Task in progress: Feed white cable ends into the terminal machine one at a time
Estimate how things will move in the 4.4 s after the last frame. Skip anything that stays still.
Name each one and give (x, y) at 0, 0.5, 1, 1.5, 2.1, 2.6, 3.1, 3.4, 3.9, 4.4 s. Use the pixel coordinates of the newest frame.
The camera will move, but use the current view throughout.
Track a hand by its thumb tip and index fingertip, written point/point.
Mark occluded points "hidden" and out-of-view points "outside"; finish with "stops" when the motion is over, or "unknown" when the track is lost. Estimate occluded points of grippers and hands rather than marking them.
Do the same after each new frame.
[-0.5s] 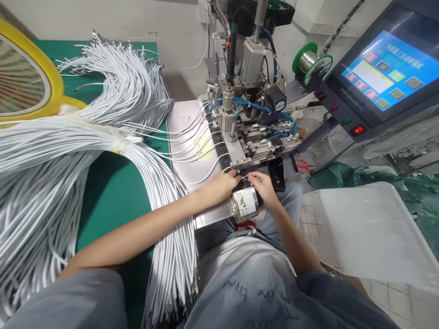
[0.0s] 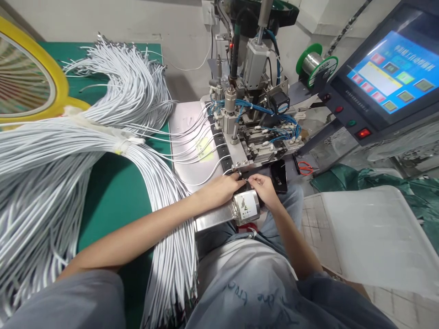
white cable: (245, 180) (245, 179) (243, 182) (221, 163) (224, 161) (218, 167) stops
white cable: hidden hidden hidden hidden (202, 240) (255, 198) (255, 184) stops
left hand: (232, 186)/(245, 183) (231, 186)/(244, 182) (231, 187)/(234, 188) (219, 178)/(222, 180) (220, 177)/(222, 180) (256, 197)/(252, 202) (251, 186)/(255, 190) (251, 187)/(253, 191) (250, 185)/(249, 191) (248, 188)/(252, 189)
right hand: (248, 179)/(248, 181) (246, 178)/(247, 182) (245, 177)/(249, 184) (228, 218)/(227, 224) (204, 241)/(204, 251) (248, 201)/(251, 207) (262, 183)/(257, 184) (261, 183)/(254, 185) (260, 183)/(253, 184) (256, 184)/(251, 188)

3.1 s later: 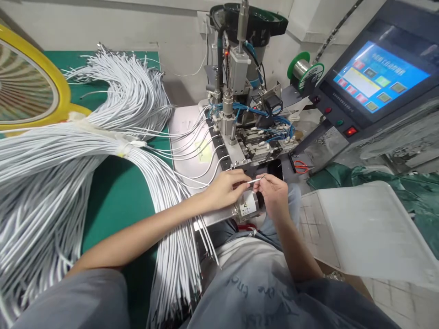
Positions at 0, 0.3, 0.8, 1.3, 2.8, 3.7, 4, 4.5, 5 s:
white cable: (253, 181) (252, 180) (250, 179) (250, 181) (250, 177) (249, 178) (248, 182) (243, 178) (243, 177)
left hand: (250, 183)/(254, 186) (249, 183)/(251, 188) (248, 182)/(248, 187) (247, 185)/(251, 186) (247, 182)/(251, 183) (245, 182)/(248, 184) (250, 187)/(248, 190) (233, 185)/(236, 186) (234, 184)/(241, 182)
right hand: (260, 179)/(255, 181) (259, 180)/(252, 182) (258, 179)/(251, 181) (254, 181)/(250, 185) (252, 176)/(248, 180) (252, 177)/(250, 182) (252, 176)/(248, 180) (247, 176)/(247, 179) (246, 178)/(247, 180)

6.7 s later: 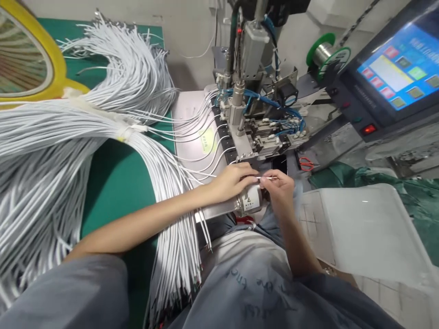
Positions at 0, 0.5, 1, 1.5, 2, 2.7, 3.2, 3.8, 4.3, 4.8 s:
white cable: (261, 178) (260, 174) (260, 175) (260, 174) (260, 174) (258, 176) (255, 172) (248, 171) stops
left hand: (260, 178)/(261, 179) (256, 175)/(260, 179) (255, 176)/(261, 178) (256, 177)/(260, 180) (258, 178)/(261, 180) (250, 176)/(257, 180) (253, 178)/(253, 179) (236, 177)/(245, 175) stops
right hand: (261, 177)/(263, 177) (265, 173)/(257, 178) (261, 174)/(258, 180) (260, 175)/(256, 179) (261, 174)/(256, 178) (260, 177)/(257, 179) (257, 170)/(255, 171) (251, 170)/(251, 173) (251, 171)/(251, 174) (248, 169)/(251, 171)

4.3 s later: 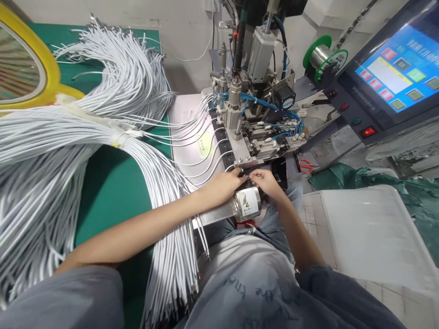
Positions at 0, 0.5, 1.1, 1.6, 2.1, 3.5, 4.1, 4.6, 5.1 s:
white cable: (247, 175) (246, 176) (244, 178) (225, 157) (222, 159) stops
white cable: hidden hidden hidden (207, 238) (253, 192) (249, 176) stops
left hand: (236, 182)/(246, 178) (236, 183)/(246, 178) (230, 185)/(230, 190) (222, 175)/(226, 175) (252, 190)/(246, 196) (244, 177)/(243, 181) (244, 177)/(247, 178) (244, 177)/(252, 179) (244, 178)/(247, 181)
right hand: (249, 176)/(249, 179) (246, 174)/(249, 175) (247, 174)/(251, 179) (206, 239)/(211, 250) (251, 197)/(249, 200) (252, 175)/(249, 183) (253, 177)/(253, 183) (253, 177)/(248, 178) (254, 174)/(250, 177)

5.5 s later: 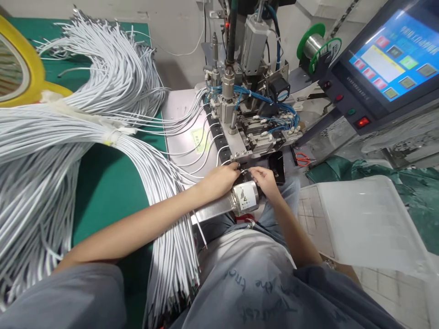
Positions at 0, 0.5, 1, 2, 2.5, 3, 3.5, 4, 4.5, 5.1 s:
white cable: (244, 170) (244, 172) (243, 171) (243, 172) (241, 173) (224, 158) (218, 153) stops
white cable: (201, 230) (201, 230) (201, 230) (201, 230) (201, 230) (201, 230) (208, 223) (247, 170) (247, 166) (245, 165)
left hand: (232, 175)/(234, 179) (233, 176)/(239, 178) (234, 177)/(237, 177) (233, 178)/(237, 177) (226, 178)/(224, 184) (222, 174)/(224, 179) (222, 178)/(225, 182) (239, 171)/(242, 174) (244, 169)/(246, 173) (243, 168)/(247, 170)

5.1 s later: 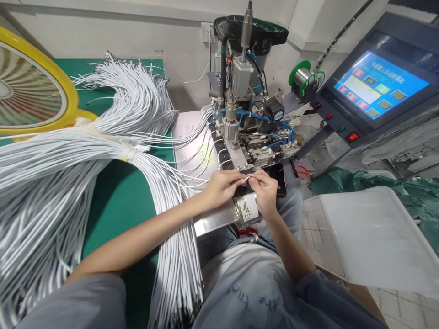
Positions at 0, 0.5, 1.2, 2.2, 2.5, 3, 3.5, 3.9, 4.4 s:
white cable: (248, 177) (249, 179) (247, 183) (247, 183) (247, 183) (247, 183) (243, 185) (243, 185) (226, 166)
left hand: (246, 180)/(250, 182) (245, 181)/(245, 183) (238, 187)/(238, 189) (238, 188)/(243, 186) (238, 188)/(244, 186) (238, 188)/(243, 187) (229, 189)/(229, 196) (228, 189)/(227, 196) (222, 183)/(224, 184)
right hand: (248, 178)/(245, 180) (250, 179)/(249, 183) (249, 183)/(248, 184) (249, 180)/(249, 183) (250, 180)/(249, 184) (249, 180)/(247, 182) (247, 181)/(249, 186) (249, 180)/(250, 186) (233, 219)/(232, 226)

